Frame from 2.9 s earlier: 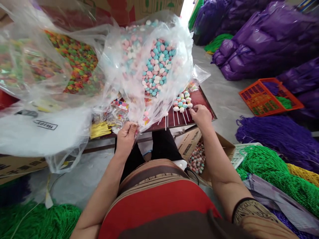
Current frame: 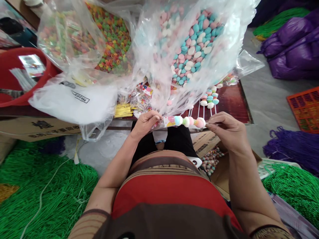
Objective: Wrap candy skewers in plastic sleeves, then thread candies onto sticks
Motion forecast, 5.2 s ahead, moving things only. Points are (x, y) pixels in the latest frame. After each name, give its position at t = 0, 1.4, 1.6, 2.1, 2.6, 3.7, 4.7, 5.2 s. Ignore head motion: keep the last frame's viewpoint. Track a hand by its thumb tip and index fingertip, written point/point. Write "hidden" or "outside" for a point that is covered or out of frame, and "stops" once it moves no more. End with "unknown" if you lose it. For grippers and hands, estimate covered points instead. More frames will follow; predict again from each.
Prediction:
candy skewer with blue top: (188, 122) (182, 95) (176, 100) (176, 102) (155, 100) (140, 109) (143, 104) (143, 108)
printed clear plastic sleeve: (166, 122) (157, 66) (135, 64) (137, 79) (129, 69) (130, 100) (126, 88) (135, 97)
left hand: (160, 116)/(161, 121) (179, 127)/(189, 125) (158, 112)/(152, 86) (170, 84)/(167, 101) (139, 100)/(152, 75) (105, 81)/(130, 89) (157, 97)/(159, 106) (130, 88)/(141, 84)
right hand: (205, 122)/(208, 125) (185, 111)/(176, 118) (183, 112)/(172, 117) (172, 121)/(163, 127) (169, 121)/(166, 123) (167, 122)/(166, 125) (164, 121)/(163, 123) (166, 123)/(165, 128)

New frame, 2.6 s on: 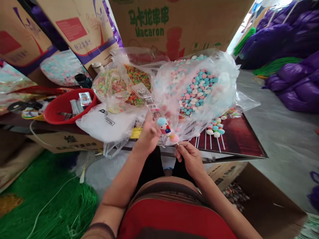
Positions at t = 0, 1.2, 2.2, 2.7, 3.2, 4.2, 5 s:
candy skewer with blue top: (167, 130) (162, 135) (161, 131) (160, 134) (161, 126) (166, 119) (177, 133)
printed clear plastic sleeve: (152, 108) (148, 126) (147, 117) (152, 125) (161, 126) (167, 121) (177, 135)
left hand: (158, 130)/(166, 112) (138, 116)/(150, 120) (169, 126)/(170, 133) (151, 120)/(158, 116) unknown
right hand: (178, 145)/(175, 147) (176, 146)/(175, 150) (174, 145)/(172, 147) (175, 148)/(174, 152) (175, 148)/(175, 157) (178, 145)/(176, 151) (186, 145)/(184, 140)

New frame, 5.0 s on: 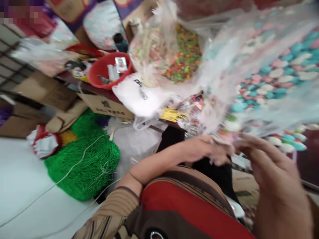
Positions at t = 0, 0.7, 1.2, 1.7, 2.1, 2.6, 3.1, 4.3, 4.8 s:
candy skewer with blue top: (230, 127) (250, 154) (274, 149) (212, 104) (193, 91) (157, 92) (152, 94) (165, 96) (166, 96)
printed clear plastic sleeve: (230, 130) (249, 155) (271, 149) (212, 104) (193, 92) (157, 92) (152, 94) (165, 96) (166, 96)
left hand: (239, 153)/(226, 158) (244, 164)/(231, 169) (233, 150)/(228, 158) (211, 119)/(204, 126) (193, 105)/(192, 116) (161, 102)/(164, 111) (156, 102)/(159, 111) (167, 103)/(168, 110) (168, 104)/(168, 111)

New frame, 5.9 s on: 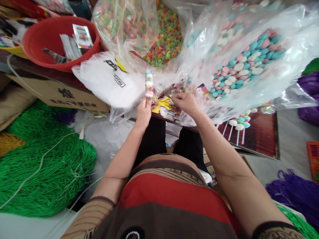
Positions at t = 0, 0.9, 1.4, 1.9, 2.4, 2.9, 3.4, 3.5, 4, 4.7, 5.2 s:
candy skewer with blue top: (149, 84) (164, 85) (175, 85) (199, 111) (195, 98) (184, 132) (179, 134) (183, 120) (206, 134) hidden hidden
printed clear plastic sleeve: (149, 84) (164, 85) (175, 85) (199, 111) (195, 98) (184, 134) (178, 135) (183, 120) (206, 134) hidden hidden
gold twist tie: (169, 98) (163, 100) (169, 102) (181, 120) (183, 113) hidden hidden hidden hidden hidden hidden
right hand: (173, 98)/(171, 102) (169, 102)/(166, 105) (173, 104)/(171, 108) (182, 119)/(179, 113) (180, 110)/(181, 114) (179, 115)/(183, 118) (182, 118)/(185, 122) (186, 114)/(187, 119) (225, 135)/(216, 137) (269, 156)/(262, 152) (244, 128)/(245, 125)

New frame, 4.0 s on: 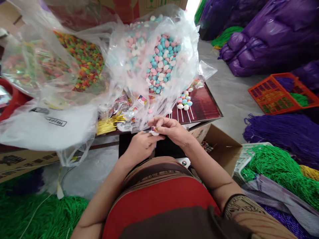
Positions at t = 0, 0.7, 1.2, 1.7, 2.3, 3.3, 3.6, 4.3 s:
candy skewer with white top: (188, 99) (188, 99) (188, 99) (188, 99) (188, 99) (188, 99) (196, 97) (176, 116)
printed clear plastic sleeve: hidden hidden (139, 104) (148, 116) (149, 121) (150, 117) (151, 117) (151, 120)
left hand: (155, 141)/(165, 143) (148, 131)/(156, 129) (136, 110)/(136, 106) (143, 114)/(143, 116) (150, 118)/(144, 123) (141, 118)/(145, 122) (144, 125)/(145, 127) (143, 124)/(146, 124)
right hand: (156, 128)/(159, 131) (213, 120)/(210, 119) (190, 108)/(191, 106) (149, 109)/(152, 110) (151, 111)/(156, 119) (190, 110)/(191, 109) (203, 107)/(199, 109) (191, 120)/(189, 118)

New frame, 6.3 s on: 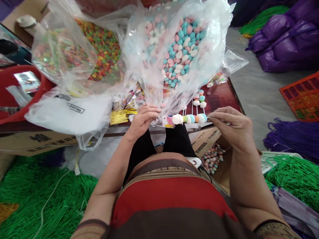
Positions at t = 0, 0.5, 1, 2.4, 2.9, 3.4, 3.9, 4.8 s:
candy skewer with white top: (189, 119) (187, 119) (185, 117) (170, 105) (159, 107) (157, 98) (140, 109) (143, 99)
printed clear plastic sleeve: (164, 121) (164, 120) (164, 118) (148, 90) (150, 100) (154, 74) (124, 94) (139, 89)
left hand: (155, 117)/(158, 118) (155, 115)/(158, 117) (156, 116)/(158, 117) (169, 109)/(165, 111) (162, 100)/(164, 101) (164, 116)/(168, 104) (140, 90)/(144, 95) unknown
right hand: (208, 116)/(206, 117) (206, 117)/(205, 119) (207, 115)/(206, 117) (182, 119)/(177, 122) (171, 123)/(165, 125) (168, 126)/(164, 134) (166, 124)/(167, 128) (160, 120)/(161, 131)

